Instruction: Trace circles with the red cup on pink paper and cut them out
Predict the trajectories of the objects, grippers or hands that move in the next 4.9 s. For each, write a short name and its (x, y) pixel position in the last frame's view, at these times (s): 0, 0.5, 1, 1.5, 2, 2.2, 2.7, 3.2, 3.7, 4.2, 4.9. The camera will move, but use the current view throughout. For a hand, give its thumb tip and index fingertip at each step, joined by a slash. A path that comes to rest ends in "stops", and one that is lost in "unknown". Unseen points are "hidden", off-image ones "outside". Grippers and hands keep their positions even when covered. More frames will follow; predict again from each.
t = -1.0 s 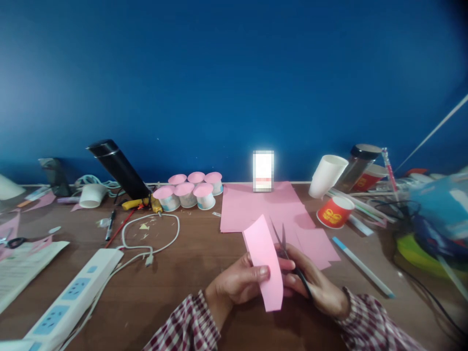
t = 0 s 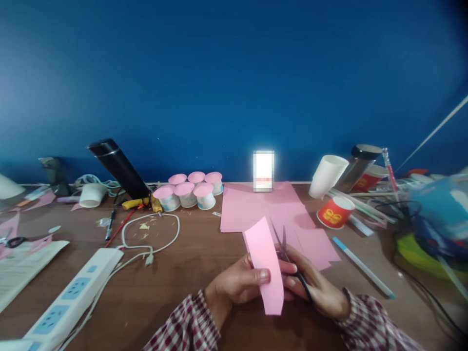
small pink paper piece: (265, 264) (267, 265) (261, 251) (259, 248) (256, 238) (253, 233) (254, 234) (254, 233) (254, 232) (252, 230) (244, 230)
black-handled scissors: (287, 260) (286, 264) (297, 246) (294, 239) (292, 240) (291, 239) (289, 239) (289, 239) (290, 241) (291, 241) (280, 248)
left hand: (272, 276)/(293, 269) (270, 276)/(293, 270) (265, 261)/(283, 257) (264, 257)/(280, 253) (261, 244)/(266, 240) (258, 239)/(261, 235) (260, 238)/(262, 235) (260, 241)/(262, 236) (263, 241)/(263, 235) (261, 238)/(260, 232) (254, 234)/(253, 231)
right hand: (285, 277)/(273, 246) (287, 282)/(269, 251) (292, 258)/(295, 245) (292, 247)/(298, 245) (291, 248)/(288, 233) (290, 245)/(287, 231) (290, 247)/(286, 229) (287, 248)/(286, 231) (286, 249)/(284, 233) (286, 251)/(283, 235) (276, 259)/(272, 244)

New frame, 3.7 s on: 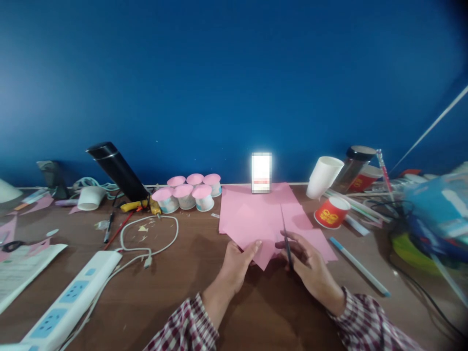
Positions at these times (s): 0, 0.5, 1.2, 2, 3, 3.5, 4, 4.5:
small pink paper piece: (252, 233) (249, 230) (242, 231) (247, 231) stops
black-handled scissors: (287, 241) (288, 241) (278, 248) stops
left hand: (261, 242)/(261, 235) (258, 238)/(258, 233) (252, 235)/(251, 232) (254, 237)/(255, 235) (256, 238)/(257, 235) stops
right hand: (283, 249)/(281, 234) (283, 251)/(280, 236) (274, 259)/(270, 244) (276, 258)/(271, 243) (274, 261)/(270, 248) stops

